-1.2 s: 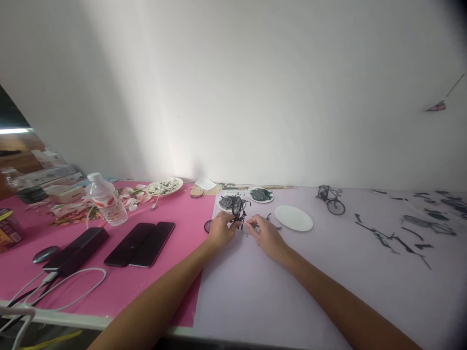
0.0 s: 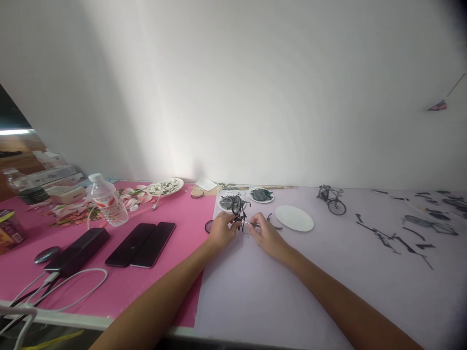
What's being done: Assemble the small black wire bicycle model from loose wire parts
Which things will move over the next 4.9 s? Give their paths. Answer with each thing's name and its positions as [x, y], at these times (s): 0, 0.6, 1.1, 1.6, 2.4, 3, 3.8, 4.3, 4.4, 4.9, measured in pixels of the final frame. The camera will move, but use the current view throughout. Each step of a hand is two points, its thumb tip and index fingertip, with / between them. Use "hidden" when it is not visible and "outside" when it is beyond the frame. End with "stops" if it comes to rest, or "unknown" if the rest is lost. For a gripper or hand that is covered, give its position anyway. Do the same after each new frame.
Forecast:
small thin screwdriver: [252, 225] [253, 224] [253, 226] [253, 225] [252, 225] [253, 225] [253, 224] [259, 213] [264, 212] [268, 212]
left hand: [239, 222]/[240, 221] [239, 222]/[239, 226] [240, 222]/[241, 225] [239, 222]/[240, 223] [238, 221]/[238, 224] [239, 223]/[241, 224] [240, 222]/[243, 220] [240, 216]/[239, 213] [241, 217]/[241, 214] [249, 228]/[245, 225]
right hand: [250, 225]/[252, 225] [250, 222]/[254, 229] [250, 224]/[254, 226] [250, 222]/[255, 229] [250, 223]/[253, 226] [251, 223]/[253, 225] [252, 221]/[256, 238] [258, 214]/[258, 224] [260, 213]/[259, 223] [258, 214]/[265, 219]

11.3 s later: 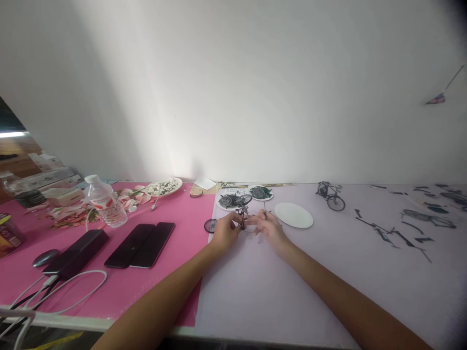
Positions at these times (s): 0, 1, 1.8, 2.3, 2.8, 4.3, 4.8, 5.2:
small thin screwdriver: [265, 212] [257, 221] [253, 222] [257, 220] [257, 219] [254, 222] stops
right hand: [256, 221]/[265, 220] [249, 217]/[248, 223] [254, 215]/[249, 221] [254, 216]/[253, 215] [253, 216]/[253, 216] [250, 220]/[250, 215] stops

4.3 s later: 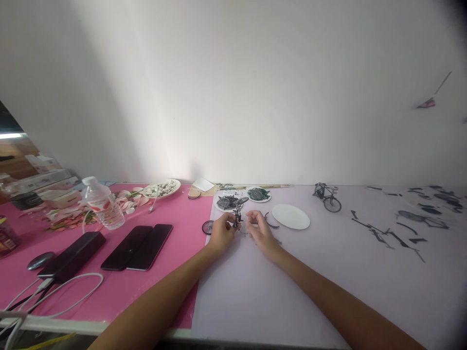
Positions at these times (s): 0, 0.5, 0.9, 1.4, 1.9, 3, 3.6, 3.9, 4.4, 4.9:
small thin screwdriver: [252, 224] [252, 224] [251, 222] [251, 223] [251, 223] [263, 218] [263, 222] [266, 224] [263, 223] [253, 223]
right hand: [248, 222]/[247, 216] [249, 219]/[248, 217] [248, 221]/[246, 217] [248, 223]/[246, 217] [247, 223]/[246, 217] [262, 217]/[260, 218] [265, 235]/[263, 225] [275, 245]/[268, 231] [266, 232]/[264, 230] [251, 225]/[249, 223]

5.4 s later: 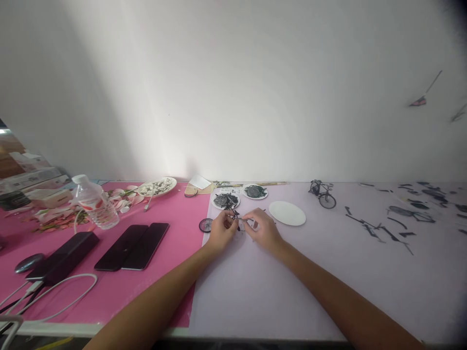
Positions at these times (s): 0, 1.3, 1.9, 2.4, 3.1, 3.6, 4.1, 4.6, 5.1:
black handlebar and fork piece: hidden hidden hidden hidden [264, 217] [257, 211] [250, 214] stops
left hand: [239, 219]/[235, 216] [240, 221]/[237, 218] [240, 221]/[237, 218] [238, 215]/[234, 216] [235, 214]/[235, 214] stops
right hand: [246, 223]/[243, 221] [245, 223]/[243, 221] [244, 222]/[243, 220] [251, 220]/[254, 211] [270, 221]/[271, 225] [259, 213]/[261, 216] [253, 216]/[253, 219] [251, 217]/[252, 220] [250, 220]/[251, 222]

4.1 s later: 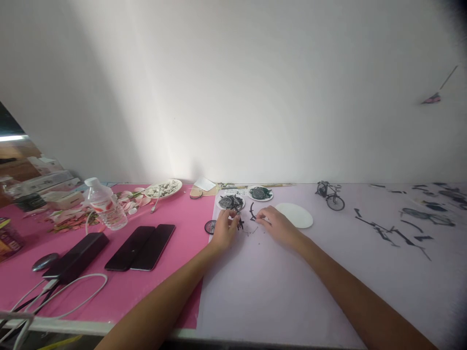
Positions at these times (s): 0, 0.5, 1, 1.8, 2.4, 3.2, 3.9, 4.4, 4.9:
black handlebar and fork piece: [255, 216] [254, 217] [254, 217] [256, 212] [248, 222] [248, 224] [256, 224] [249, 223] [248, 223]
right hand: [258, 218]/[259, 221] [257, 220]/[258, 222] [256, 222]/[257, 224] [265, 209]/[254, 209] [253, 219]/[247, 222] [251, 221]/[246, 223] [252, 220]/[250, 222] [249, 226]/[245, 224] [250, 227]/[248, 219]

